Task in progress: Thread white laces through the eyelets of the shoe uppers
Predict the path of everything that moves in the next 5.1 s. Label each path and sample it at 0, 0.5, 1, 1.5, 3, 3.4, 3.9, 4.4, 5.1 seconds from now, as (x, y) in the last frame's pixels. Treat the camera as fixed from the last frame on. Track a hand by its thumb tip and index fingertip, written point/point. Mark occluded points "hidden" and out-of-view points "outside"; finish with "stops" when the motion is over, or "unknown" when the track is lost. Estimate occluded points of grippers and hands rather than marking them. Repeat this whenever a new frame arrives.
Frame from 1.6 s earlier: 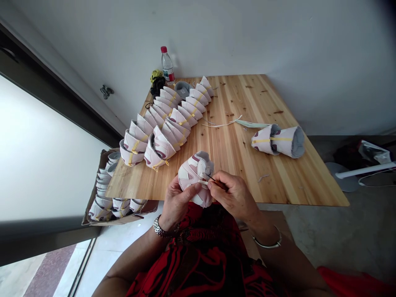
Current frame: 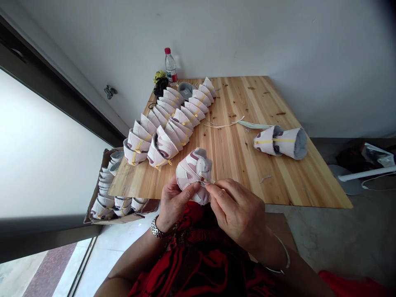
pink and white shoe upper: (194, 173) (194, 171) (194, 174) (197, 163) (204, 172) (213, 189) (212, 187) (209, 174) (208, 176)
wooden-handled lacing hook: (212, 184) (206, 180) (212, 178) (211, 174) (246, 172) (228, 181) (237, 162) (227, 180) (220, 185)
white shoelace: (203, 181) (203, 175) hidden hidden (207, 175) (220, 196) (219, 180) (212, 177) (211, 179)
left hand: (199, 184)/(196, 178) (198, 182)/(198, 184) (202, 179)/(200, 189) (199, 166)/(196, 176) (197, 163)/(198, 159) (217, 182)/(214, 173) (208, 181)/(208, 176) (204, 174)/(203, 168) (204, 176)/(205, 168)
right hand: (214, 191)/(206, 187) (211, 188)/(203, 186) (209, 181)/(205, 184) (207, 175)/(202, 175) (230, 178)/(227, 172) (219, 187)/(220, 191) (233, 167)/(237, 173) (221, 181)/(217, 179) (220, 184)/(210, 178)

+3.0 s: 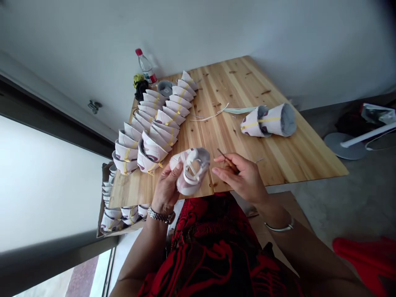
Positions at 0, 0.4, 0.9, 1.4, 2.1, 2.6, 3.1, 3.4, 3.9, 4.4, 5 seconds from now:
pink and white shoe upper: (191, 169) (200, 185) (200, 182) (194, 171) (194, 173) (191, 174) (198, 183) (199, 188) (184, 170) (204, 185) (206, 171)
wooden-handled lacing hook: (228, 162) (214, 174) (222, 153) (213, 173) (207, 180) (206, 177) (211, 172) (217, 166) (249, 148) (231, 161) (211, 182)
white shoelace: (194, 172) (208, 190) (208, 174) (198, 173) (197, 176) (198, 177) (206, 181) (209, 182) (193, 164) (213, 176) (210, 173)
left hand: (181, 162)/(184, 158) (201, 177)/(200, 168) (193, 178)/(195, 173) (188, 172)/(189, 166) (189, 174)/(190, 166) (190, 179)/(190, 172) (198, 181)/(201, 177) (197, 180)/(201, 173) (178, 173)/(179, 162) (180, 202)/(201, 191) (203, 186)/(207, 177)
right hand: (214, 171)/(211, 165) (206, 181)/(209, 185) (219, 158)/(224, 164) (207, 175)/(204, 174) (206, 179)/(195, 175) (197, 181)/(204, 185) (208, 180)/(216, 186) (214, 179)/(221, 182) (236, 152)/(238, 150) (214, 181)/(230, 173) (214, 186)/(206, 178)

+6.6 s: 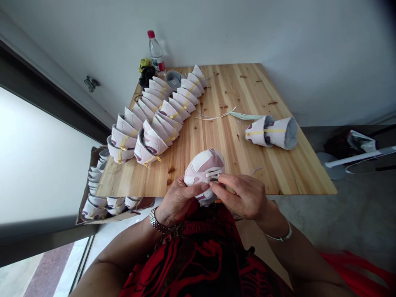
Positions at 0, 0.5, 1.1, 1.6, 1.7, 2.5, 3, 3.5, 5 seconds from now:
pink and white shoe upper: (205, 173) (194, 165) (197, 166) (203, 167) (201, 167) (193, 165) (194, 180) (194, 174) (198, 174)
wooden-handled lacing hook: (216, 181) (213, 183) (210, 183) (210, 181) (209, 180) (209, 177) (208, 196) (211, 187) (203, 166)
white shoelace: (213, 173) (208, 170) (210, 171) (207, 168) (206, 168) (201, 163) (202, 179) (203, 171) hidden
left hand: (210, 185)/(210, 174) (202, 179)/(200, 174) (202, 182)/(203, 175) (203, 179)/(207, 182) (203, 177)/(201, 187) (178, 164)/(190, 164) (198, 190)/(198, 181) (200, 188)/(195, 170) (194, 170)/(193, 173)
right hand: (218, 187)/(211, 186) (220, 193)/(213, 186) (217, 189)/(210, 183) (211, 183)/(205, 185) (209, 182)/(204, 186) (199, 180)/(203, 182) (202, 198)/(207, 204) (207, 189)/(208, 192) (206, 169)/(199, 169)

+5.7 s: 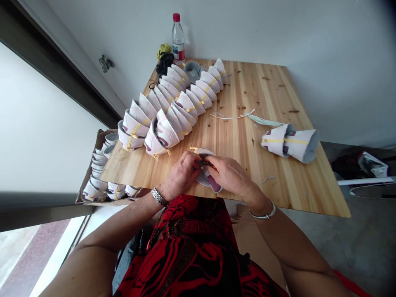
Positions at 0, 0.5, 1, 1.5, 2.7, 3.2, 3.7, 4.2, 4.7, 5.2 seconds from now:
wooden-handled lacing hook: (205, 163) (210, 166) hidden hidden hidden hidden hidden hidden (218, 168) (217, 163)
left hand: (197, 168)/(201, 162) (203, 168)/(201, 165) (200, 160)/(199, 161) (197, 157)/(198, 159) (200, 153)/(202, 155) (199, 152)/(200, 155) (198, 153)/(198, 155) (198, 159)/(200, 160) (206, 166)/(204, 168) (215, 163)/(211, 160)
right hand: (209, 165)/(205, 166) (207, 166)/(208, 168) (207, 164)/(205, 165) (207, 170)/(200, 164) (213, 167)/(211, 165) (213, 172)/(209, 167) (210, 169)/(205, 165) (213, 167)/(207, 167) (227, 174)/(220, 170) (228, 174)/(219, 164)

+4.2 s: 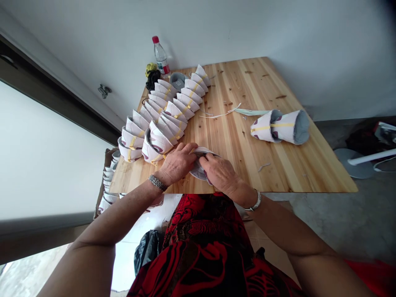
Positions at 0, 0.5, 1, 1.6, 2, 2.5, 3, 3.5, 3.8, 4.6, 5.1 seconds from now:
pink and white shoe upper: (200, 163) (209, 169) (210, 167) (211, 166) (211, 165) (211, 164) (210, 164) (210, 164) (209, 163) (208, 161) (208, 172)
wooden-handled lacing hook: hidden (213, 164) (212, 160) (213, 155) (213, 154) (213, 155) hidden hidden hidden hidden (224, 142)
left hand: (193, 159)/(195, 160) (201, 164)/(200, 166) (210, 160)/(205, 158) (205, 155)/(205, 156) (204, 151)/(205, 153) (204, 150)/(205, 152) (209, 151)/(207, 152) (207, 147)/(208, 150) (207, 146)/(207, 149) (202, 157)/(210, 154) (203, 175)/(196, 158)
right hand: (208, 164)/(203, 165) (222, 169)/(216, 166) (223, 169)/(214, 161) (221, 167)/(210, 158) (222, 166)/(211, 154) (221, 167)/(209, 156) (216, 165)/(208, 159) (215, 165)/(209, 156) (215, 165)/(209, 156) (222, 168)/(217, 165) (220, 148)/(218, 149)

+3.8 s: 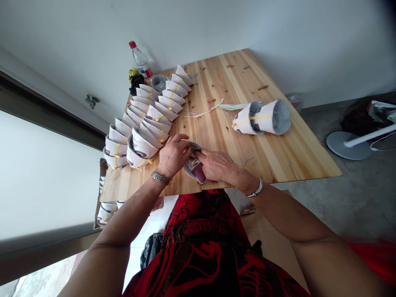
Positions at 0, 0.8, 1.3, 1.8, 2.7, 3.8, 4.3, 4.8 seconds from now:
pink and white shoe upper: (194, 163) (192, 161) (188, 174) (179, 175) (163, 143) hidden (157, 86) (150, 83)
wooden-handled lacing hook: hidden hidden (201, 142) (195, 142) (183, 142) hidden (150, 61) hidden
white shoelace: hidden hidden (192, 169) (179, 172) (159, 136) hidden hidden hidden
left hand: (190, 147)/(192, 149) (185, 159)/(194, 154) (179, 178)/(176, 160) (162, 164)/(169, 166) (151, 142)/(160, 137) (113, 79)/(115, 80) unknown
right hand: (201, 165)/(195, 156) (206, 167)/(202, 165) (195, 149)/(198, 149) (185, 186)/(183, 166) (172, 146)/(168, 144) unknown

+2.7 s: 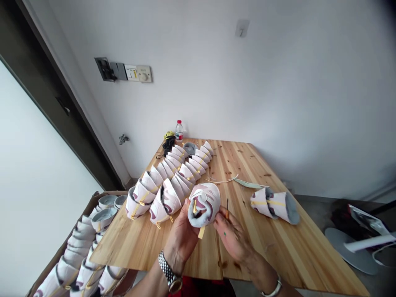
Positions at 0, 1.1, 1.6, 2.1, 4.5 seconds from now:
pink and white shoe upper: (204, 205) hidden (189, 148) (187, 146) hidden
wooden-handled lacing hook: (227, 210) hidden (191, 133) hidden hidden
left hand: (190, 199)/(199, 196) (169, 140)/(167, 140) unknown

